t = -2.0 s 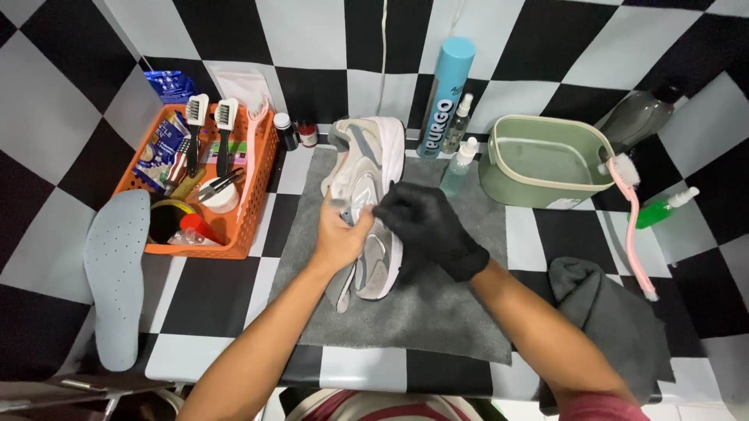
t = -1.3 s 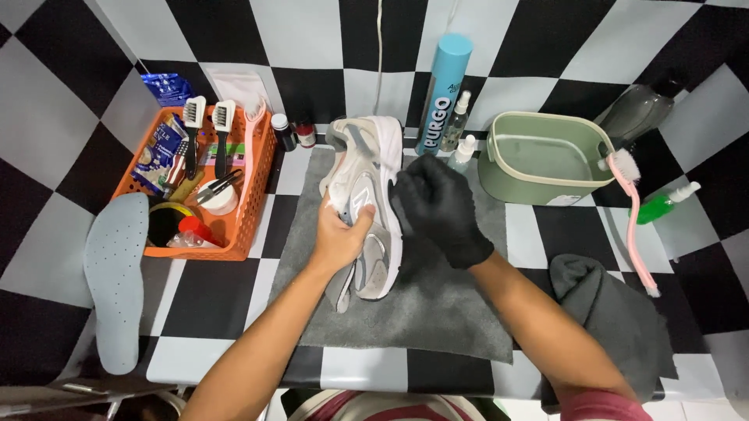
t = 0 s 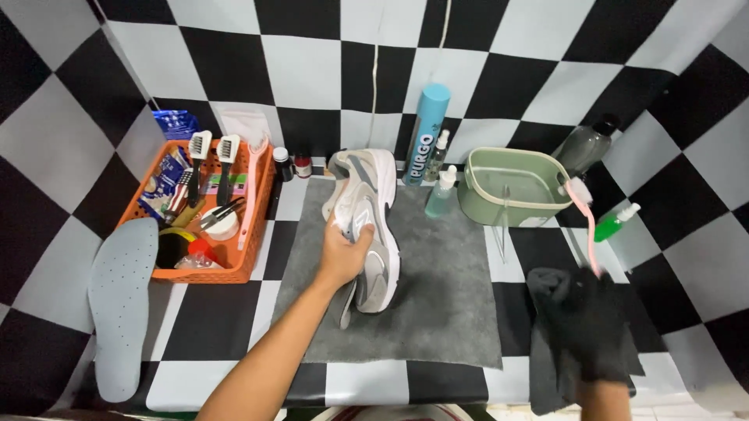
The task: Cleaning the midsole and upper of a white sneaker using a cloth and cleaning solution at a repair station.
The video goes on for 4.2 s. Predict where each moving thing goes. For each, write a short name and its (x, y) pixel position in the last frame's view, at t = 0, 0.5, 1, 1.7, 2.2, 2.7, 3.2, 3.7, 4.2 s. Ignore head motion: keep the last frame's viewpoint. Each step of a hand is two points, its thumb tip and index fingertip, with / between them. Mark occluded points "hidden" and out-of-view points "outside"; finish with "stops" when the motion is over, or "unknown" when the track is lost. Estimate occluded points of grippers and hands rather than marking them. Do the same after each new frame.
white and gray sneaker: (369, 225) (369, 225) (361, 238) (356, 204) (357, 225) (369, 176) (362, 188) (368, 223) (372, 220)
dark gray cloth: (562, 333) (561, 251) (351, 209) (357, 230) (368, 195) (345, 220) (350, 243) (550, 263) (584, 315)
left hand: (368, 223)/(350, 185) (368, 224)/(351, 186) (360, 249)/(359, 238) (367, 245)/(358, 226) (372, 242)/(356, 215) (377, 238)/(353, 203) (384, 238)/(350, 190) (373, 223)/(347, 185) (373, 219)/(356, 185)
right hand: (544, 294)/(568, 302) (588, 262)/(592, 211) (364, 217)/(348, 191) (355, 218)/(339, 208) (369, 196)/(373, 153) (338, 218)/(340, 180) (336, 234)/(319, 196) (534, 250)/(537, 221) (492, 241)/(515, 223)

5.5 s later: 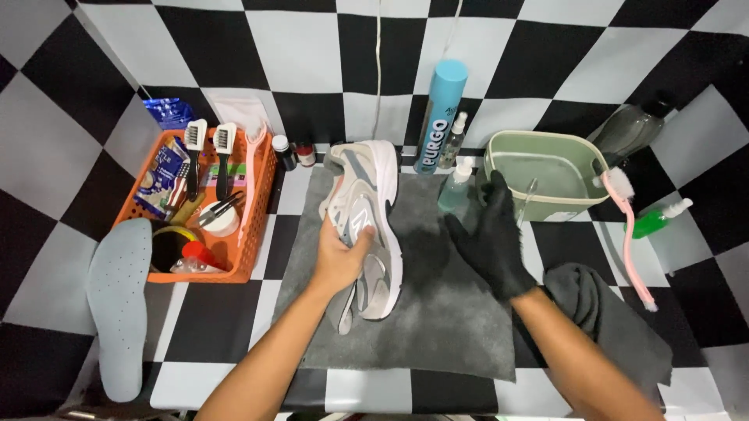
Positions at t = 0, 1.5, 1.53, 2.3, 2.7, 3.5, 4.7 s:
clear toothbrush: (523, 213) (523, 213) (523, 213) (523, 213) (523, 213) (523, 213) (548, 158)
small spray bottle of pale blue liquid: (455, 187) (446, 189) (444, 188) (394, 234) (387, 239) (439, 192) (445, 191)
left hand: (369, 222)/(348, 184) (349, 209)/(335, 179) (350, 210)/(336, 179) (375, 228)/(358, 187) (370, 234)/(357, 187) (361, 220)/(347, 187) (360, 219)/(352, 190)
right hand: (445, 220)/(487, 180) (434, 187)/(445, 167) (434, 185)/(445, 168) (385, 237)/(372, 201) (380, 241)/(362, 212) (433, 179)/(439, 163) (553, 170)/(559, 160)

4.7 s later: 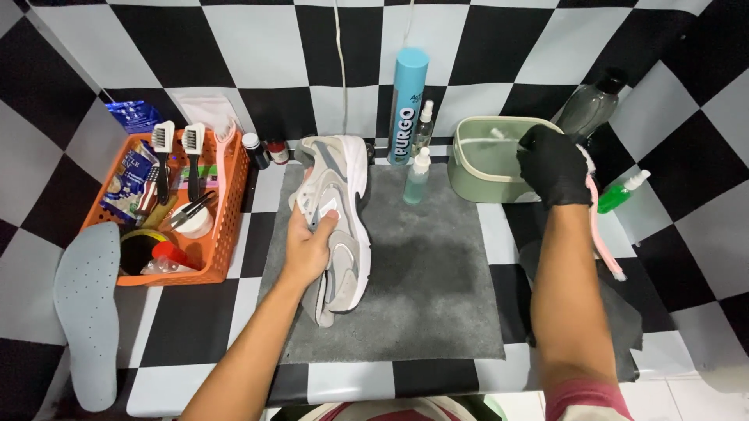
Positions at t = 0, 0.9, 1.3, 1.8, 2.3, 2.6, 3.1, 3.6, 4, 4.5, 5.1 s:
clear toothbrush: (513, 141) (505, 164) (500, 177) (426, 196) (300, 228) (305, 224) (303, 214) (309, 201) (304, 218) (307, 209) (313, 206)
left hand: (330, 207)/(320, 180) (328, 208)/(323, 185) (328, 208)/(318, 180) (338, 214)/(318, 180) (337, 215)/(316, 178) (336, 220)/(318, 183) (334, 216)/(311, 175) (332, 218)/(305, 173) (330, 218)/(301, 172) (334, 215)/(307, 174) (335, 214)/(310, 176)
right hand: (519, 153)/(524, 143) (494, 168)/(490, 167) (520, 168)/(519, 171) (397, 180)/(385, 167) (353, 215)/(348, 211) (351, 216)/(346, 209) (351, 211)/(349, 207) (362, 201)/(361, 199) (350, 213)/(350, 211) stops

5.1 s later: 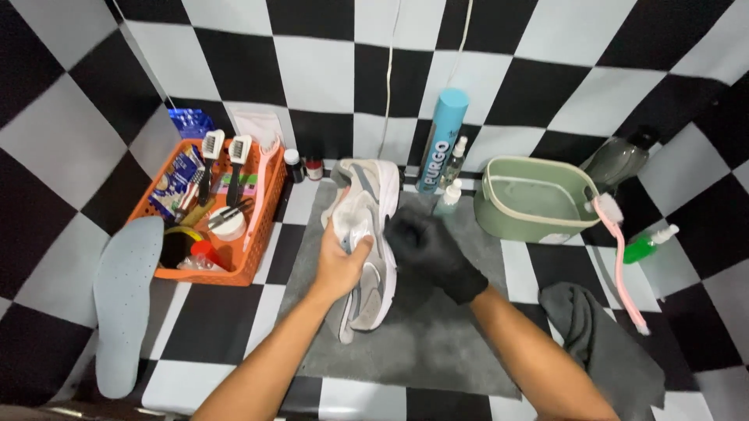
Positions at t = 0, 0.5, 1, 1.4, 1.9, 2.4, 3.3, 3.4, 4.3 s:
clear toothbrush: (377, 222) (379, 222) (375, 219) (516, 174) (523, 180) (551, 216) (378, 210) (372, 224) (374, 220)
right hand: (386, 231)/(386, 227) (386, 232)/(383, 229) (386, 233)/(383, 228) (526, 190)/(523, 175) (537, 189)/(535, 188) (580, 217)/(561, 210) (394, 218)/(392, 213) (387, 225)/(386, 221) (386, 229)/(386, 226)

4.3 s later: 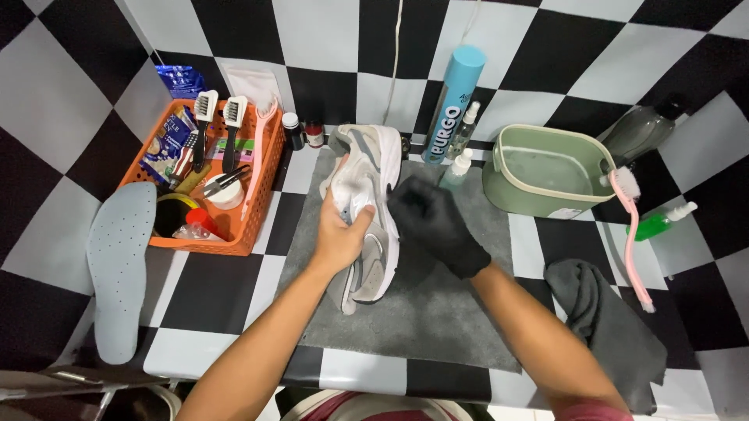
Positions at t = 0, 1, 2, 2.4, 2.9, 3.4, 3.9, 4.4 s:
clear toothbrush: (379, 192) (373, 210) (380, 190) (385, 183) (380, 188) (378, 199) stops

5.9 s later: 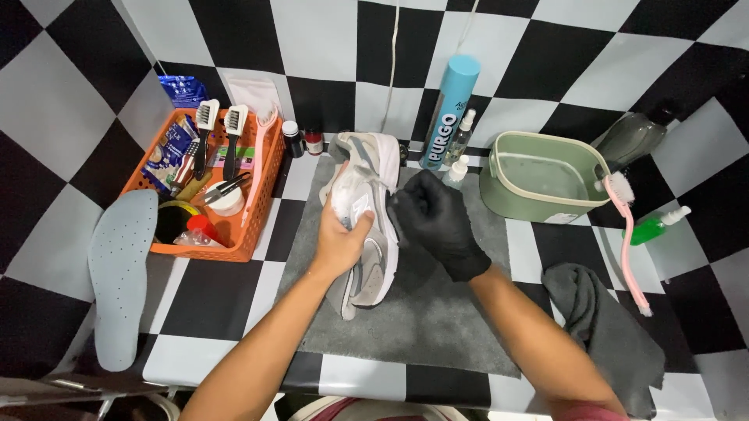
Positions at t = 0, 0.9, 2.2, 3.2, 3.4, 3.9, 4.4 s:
clear toothbrush: (384, 187) (381, 192) (388, 182) (374, 207) (379, 196) (395, 183) (387, 187)
right hand: (397, 198)/(395, 197) (395, 201)/(396, 204) (402, 192)/(402, 194) (388, 206)/(392, 208) (396, 202)/(398, 204) (409, 194)/(411, 195) (398, 201)/(400, 200)

